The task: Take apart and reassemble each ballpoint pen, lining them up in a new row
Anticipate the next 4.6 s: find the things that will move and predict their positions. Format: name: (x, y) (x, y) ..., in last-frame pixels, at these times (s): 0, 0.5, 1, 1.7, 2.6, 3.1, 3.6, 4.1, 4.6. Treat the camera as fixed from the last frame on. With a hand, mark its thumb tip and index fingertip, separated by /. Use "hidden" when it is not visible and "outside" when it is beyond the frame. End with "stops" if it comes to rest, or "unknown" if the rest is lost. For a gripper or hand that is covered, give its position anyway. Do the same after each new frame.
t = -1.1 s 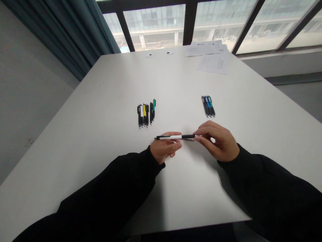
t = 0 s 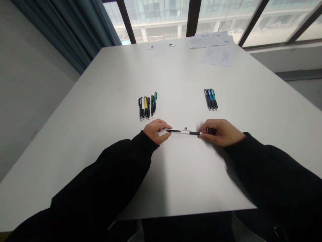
white pen with black grip: (184, 132) (184, 133) (184, 132) (184, 132) (186, 130) (180, 142) (185, 153) stops
thin ink refill: (184, 130) (184, 130) (184, 130) (184, 130) (184, 130) (184, 130) (184, 130) (186, 129) (194, 124)
left hand: (169, 133)/(172, 128) (170, 134)/(172, 129) (169, 132)/(172, 130) (170, 133)/(171, 130) (171, 135)/(172, 129) (182, 139)/(186, 144) (189, 146)/(190, 145) (189, 150)/(189, 146) (190, 152)/(190, 148)
right hand: (201, 136)/(200, 133) (201, 137)/(200, 133) (202, 134)/(201, 134) (201, 136)/(200, 134) (201, 131)/(206, 133) (200, 138)/(200, 139) (195, 135)/(193, 128) (197, 132)/(196, 133) (206, 124)/(207, 124)

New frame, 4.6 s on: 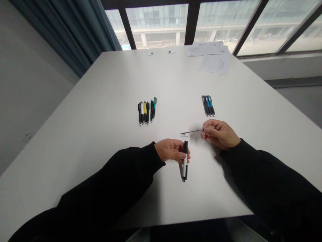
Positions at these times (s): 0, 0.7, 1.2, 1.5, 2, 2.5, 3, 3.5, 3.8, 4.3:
white pen with black grip: (185, 160) (184, 170) (183, 171) (183, 168) (184, 163) (185, 163) (185, 162) (183, 165) stops
thin ink refill: (192, 131) (201, 133) (201, 135) (197, 139) hidden hidden hidden hidden hidden hidden
small pen spring: (185, 136) (185, 136) (185, 136) (185, 136) (185, 136) (185, 136) (187, 136) (194, 136) (193, 137) (193, 139)
left hand: (188, 158)/(188, 154) (187, 169)/(190, 164) (187, 168)/(189, 165) (188, 164)/(190, 161) (188, 160)/(189, 157) (188, 161)/(189, 157) (187, 159)/(188, 156) (187, 160)/(188, 158) stops
right hand: (204, 130)/(204, 130) (209, 124)/(210, 125) (207, 124)/(208, 124) (202, 132)/(202, 132) (192, 142)/(193, 143) (190, 140)/(191, 137) (190, 138)/(191, 140) (198, 137)/(195, 135) (196, 135)/(194, 135) (195, 138)/(192, 139)

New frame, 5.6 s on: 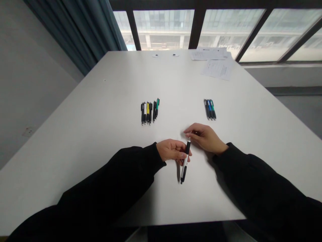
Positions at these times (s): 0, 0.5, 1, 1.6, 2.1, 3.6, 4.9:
white pen with black grip: (186, 161) (184, 163) (182, 165) (183, 164) (182, 164) (194, 134) (184, 115)
silver pen tip cone: (186, 133) (191, 138) (192, 144) (192, 143) (192, 144) hidden hidden
left hand: (188, 157)/(190, 156) (188, 158)/(190, 157) (187, 159)/(189, 159) (189, 159)/(189, 160) (189, 159)/(189, 159) (190, 152)/(186, 143) (180, 129)/(176, 129)
right hand: (187, 135)/(185, 134) (193, 139)/(187, 138) (192, 145)/(192, 144) (189, 142)/(199, 150) (192, 140)/(190, 143) (203, 119)/(196, 127) (191, 129)/(192, 134)

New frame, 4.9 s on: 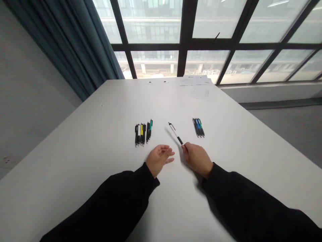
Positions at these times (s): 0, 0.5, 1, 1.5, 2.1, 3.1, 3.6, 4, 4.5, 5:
white pen with black grip: (176, 134) (193, 127) stops
green pen with black grip: (150, 128) (150, 128) (150, 128) (150, 128) (150, 128) (151, 129) (165, 135) (168, 139) (174, 140) (174, 140)
left hand: (172, 148)/(169, 148) (172, 148)/(169, 153) (172, 148)/(169, 154) (174, 152)/(169, 155) (153, 143)/(151, 136) (153, 138)/(149, 139) (155, 140)/(155, 141) (159, 141)/(157, 142) stops
right hand: (183, 147)/(185, 152) (194, 137)/(197, 140) (194, 136)/(197, 140) (194, 137)/(198, 141) (193, 139)/(197, 144) (191, 140)/(197, 145) (187, 142)/(194, 148) (185, 146)/(184, 141) (189, 141)/(189, 140) (190, 141)/(190, 140)

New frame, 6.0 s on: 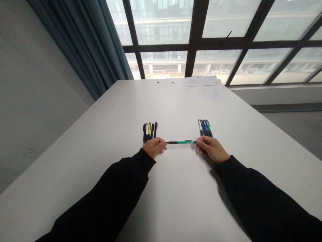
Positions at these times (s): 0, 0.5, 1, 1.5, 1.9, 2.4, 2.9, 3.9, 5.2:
left hand: (166, 141)/(165, 146) (167, 142)/(165, 147) (166, 141)/(163, 149) (166, 140)/(162, 151) (165, 141)/(163, 151) (167, 143)/(167, 148) (168, 145)/(167, 146) (170, 147)/(167, 145) (174, 154)/(175, 151)
right hand: (196, 141)/(198, 146) (197, 141)/(199, 148) (196, 140)/(199, 149) (197, 140)/(200, 150) (196, 140)/(200, 152) (197, 140)/(200, 149) (197, 139)/(199, 146) (196, 141)/(198, 143) (198, 139)/(197, 139)

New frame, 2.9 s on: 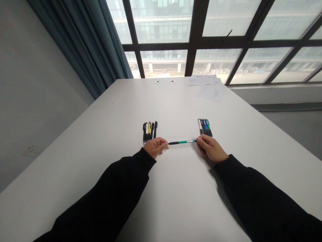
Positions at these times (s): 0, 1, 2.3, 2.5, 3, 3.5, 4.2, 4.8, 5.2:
green pen with black grip: (182, 142) (182, 142) (185, 145) (191, 155) (169, 151) (166, 166) (165, 159) stops
left hand: (168, 144)/(166, 145) (170, 146)/(167, 144) (174, 153)/(175, 150) (189, 174)/(189, 168) (185, 159)/(179, 154) (185, 162)/(177, 167) (184, 156)/(180, 167) (183, 153)/(178, 164) (182, 155)/(178, 164)
right hand: (197, 138)/(199, 146) (196, 141)/(197, 142) (198, 138)/(196, 138) (197, 138)/(194, 138) (186, 151)/(188, 165) (184, 155)/(189, 166) (184, 155)/(186, 164) (183, 160)/(182, 156) (185, 157)/(184, 154)

